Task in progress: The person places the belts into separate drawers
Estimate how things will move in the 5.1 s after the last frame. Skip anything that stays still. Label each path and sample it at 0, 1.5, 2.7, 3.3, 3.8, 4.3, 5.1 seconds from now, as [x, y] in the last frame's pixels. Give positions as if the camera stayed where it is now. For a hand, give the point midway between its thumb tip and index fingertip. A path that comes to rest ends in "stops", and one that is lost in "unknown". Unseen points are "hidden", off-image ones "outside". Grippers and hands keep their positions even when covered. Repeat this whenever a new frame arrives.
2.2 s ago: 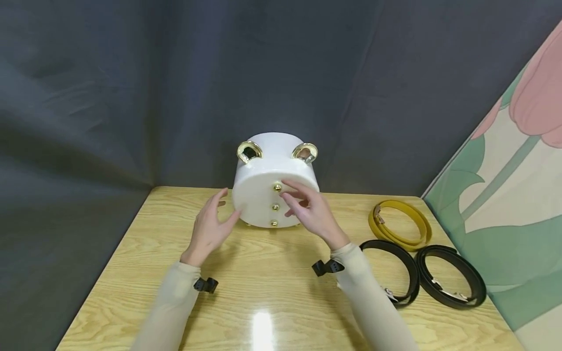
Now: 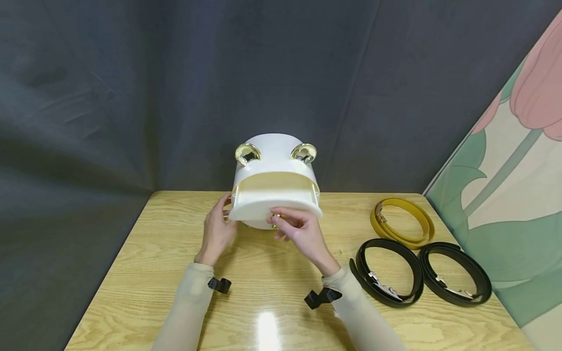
white arched drawer with gold knob: [276, 207] [277, 219] stops
left hand: [241, 203] [240, 192] stops
right hand: [277, 216] [279, 237] [314, 251] [345, 252] [360, 255] [365, 261] [364, 262]

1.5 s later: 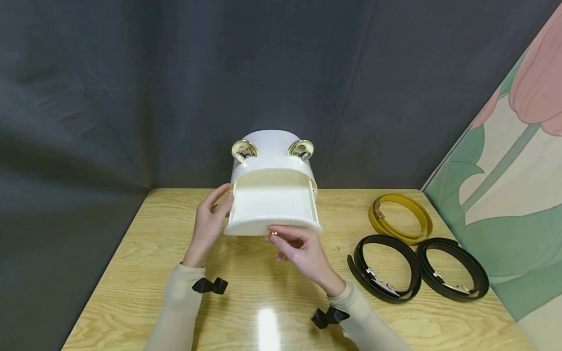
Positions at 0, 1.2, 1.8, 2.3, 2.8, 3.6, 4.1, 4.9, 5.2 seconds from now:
coiled black belt: [386, 268] [386, 268] [386, 268] [386, 268] [386, 268] [386, 268] [383, 264] [372, 251] [370, 249]
right hand: [276, 234] [312, 248] [343, 249] [358, 252] [363, 258] [362, 259] [362, 259] [364, 254] [366, 254]

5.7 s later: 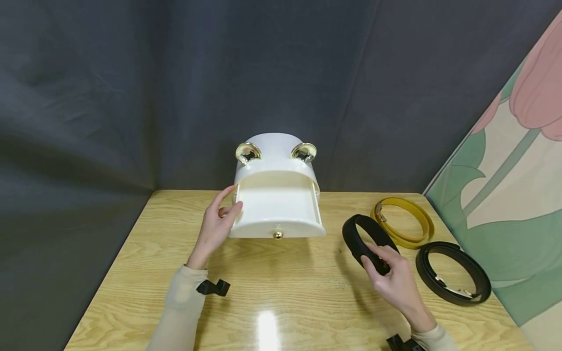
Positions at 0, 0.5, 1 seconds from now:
coiled black belt: [371, 245] [366, 239] [363, 233]

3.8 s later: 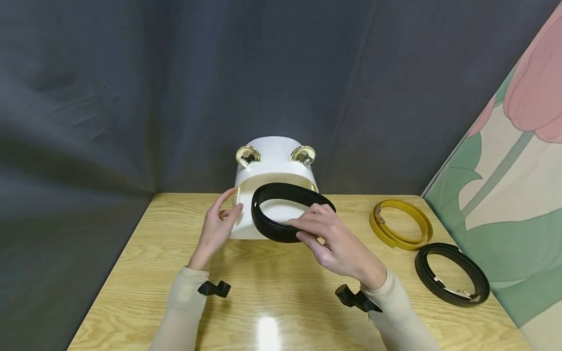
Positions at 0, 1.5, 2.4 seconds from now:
coiled black belt: [292, 213] [279, 199] [277, 196]
right hand: [298, 230] [288, 205] [287, 213]

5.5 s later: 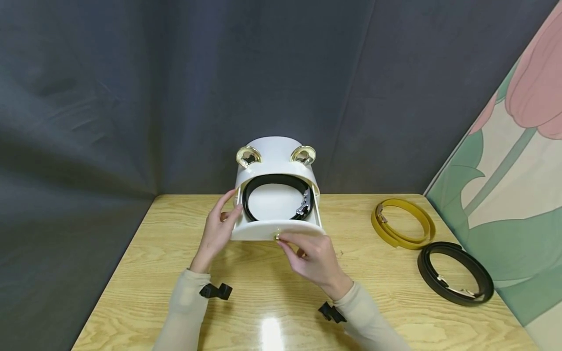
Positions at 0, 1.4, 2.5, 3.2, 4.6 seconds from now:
white arched drawer with gold knob: [278, 222] [277, 214] [279, 206] [279, 202] [276, 195]
right hand: [285, 242] [286, 229] [287, 217] [286, 210] [283, 201]

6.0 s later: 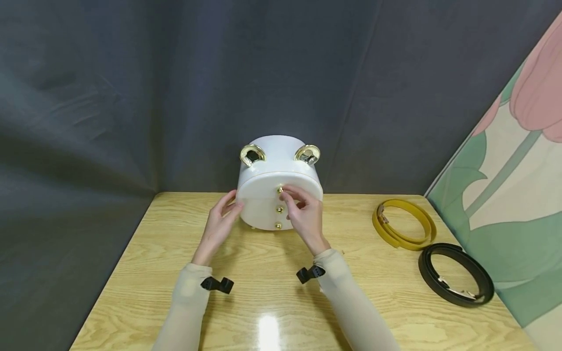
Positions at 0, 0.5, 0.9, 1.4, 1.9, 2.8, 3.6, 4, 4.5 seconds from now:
right hand: [288, 191] [289, 191] [290, 200] [288, 206] [284, 211] [286, 213] [285, 218] [286, 221] [285, 226]

